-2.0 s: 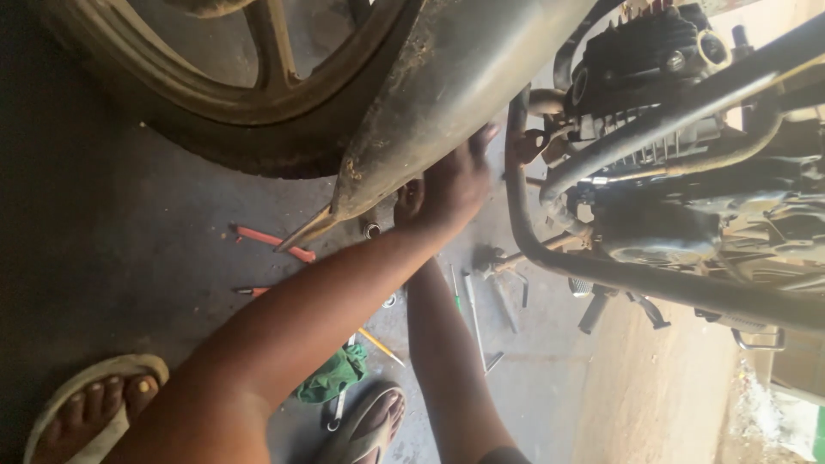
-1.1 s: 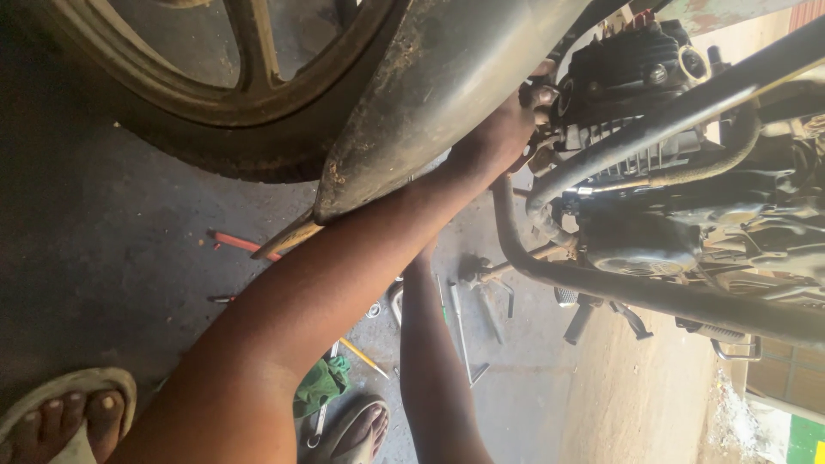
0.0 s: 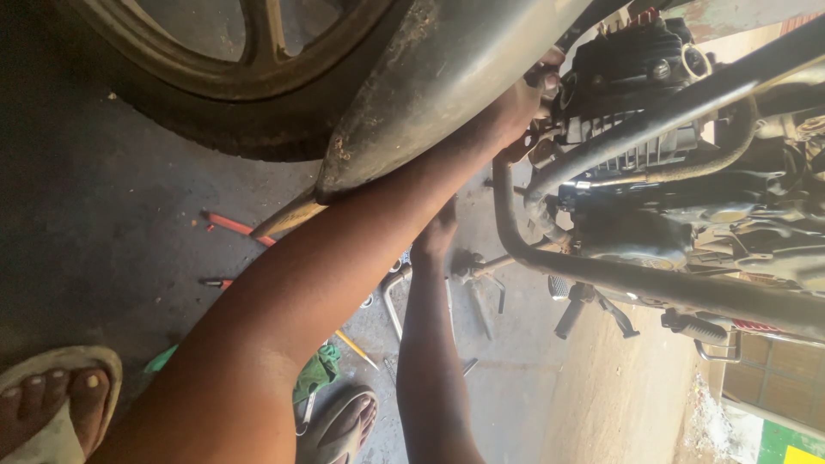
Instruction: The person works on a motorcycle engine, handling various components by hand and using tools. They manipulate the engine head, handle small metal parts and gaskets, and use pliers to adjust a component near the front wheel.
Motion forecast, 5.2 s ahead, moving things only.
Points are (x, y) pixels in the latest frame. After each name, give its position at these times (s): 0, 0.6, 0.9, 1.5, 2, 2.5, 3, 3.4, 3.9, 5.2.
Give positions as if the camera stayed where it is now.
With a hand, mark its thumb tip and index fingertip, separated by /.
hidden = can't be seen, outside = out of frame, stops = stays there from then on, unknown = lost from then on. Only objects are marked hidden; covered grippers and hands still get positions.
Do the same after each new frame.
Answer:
small L-shaped hex key: hidden hidden hidden (572, 83) (553, 78) (546, 103) (564, 83) (561, 109) (541, 102) (549, 92)
left hand: (534, 59)/(553, 62) (563, 67)/(557, 58) (567, 62)/(557, 56) (576, 62)/(557, 55) (572, 65)/(554, 45) (542, 74)/(529, 42) (557, 54)/(555, 43) (564, 76)/(539, 99) (535, 68)/(539, 58) (540, 66)/(548, 64)
right hand: (429, 192)/(438, 176) (459, 189)/(459, 178) (459, 189)/(461, 176) (489, 167)/(485, 156) (494, 156)/(494, 141) (488, 162)/(497, 148) unknown

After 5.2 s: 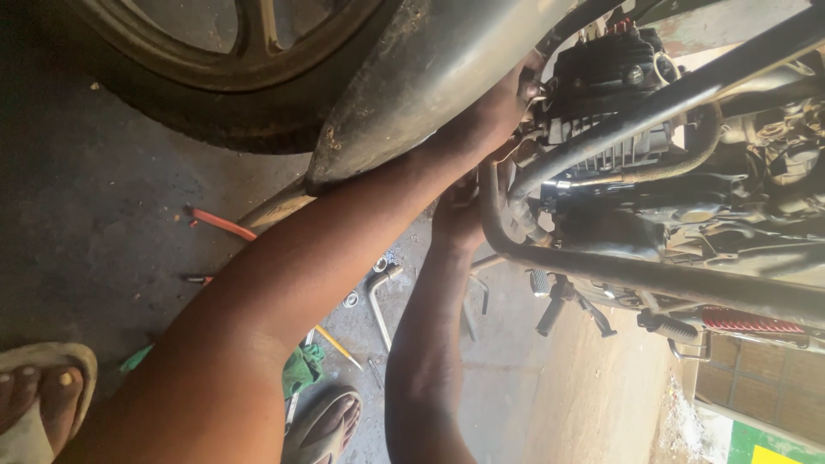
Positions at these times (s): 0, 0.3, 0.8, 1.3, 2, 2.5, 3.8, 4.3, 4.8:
red-handled pliers: (233, 229) (233, 229) (233, 229) (233, 229) (233, 229) (233, 229) (233, 229) (233, 229) (279, 260)
small L-shaped hex key: (534, 101) (528, 111) (521, 117) (520, 114) (491, 119) (503, 110) hidden hidden (312, 240)
left hand: (525, 75)/(532, 74) (521, 76)/(529, 76) (524, 79)/(531, 72) (530, 67)/(532, 77) (505, 73)/(497, 71) (527, 68)/(521, 73) (438, 119)/(434, 108) (433, 124)/(418, 99) (245, 247)/(230, 216)
right hand: (497, 168)/(496, 147) (503, 170)/(501, 155) (503, 183)/(496, 173) (503, 183)/(496, 178) (504, 175)/(500, 159) (499, 176)/(492, 148) (512, 148)/(504, 126) (513, 157)/(504, 144) (536, 171)/(529, 145)

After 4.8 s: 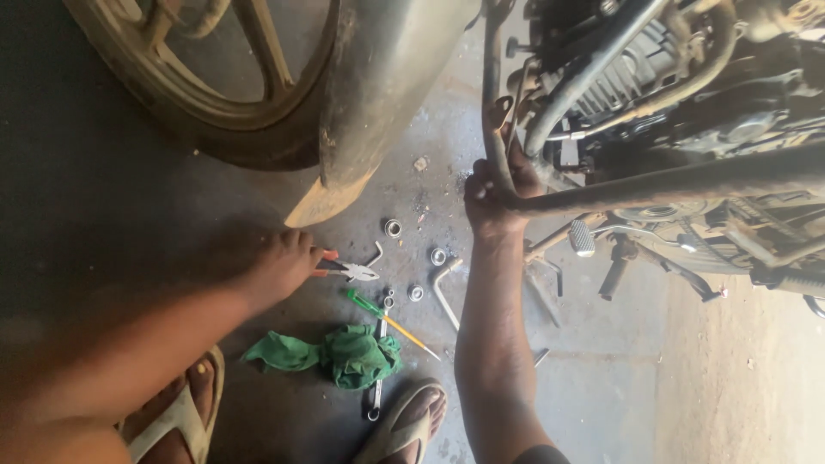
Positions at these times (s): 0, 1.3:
red-handled pliers: (333, 264) (378, 370)
left hand: (324, 273)/(311, 251) (330, 367)/(344, 367)
right hand: (523, 146)/(508, 127) (517, 158)/(501, 144)

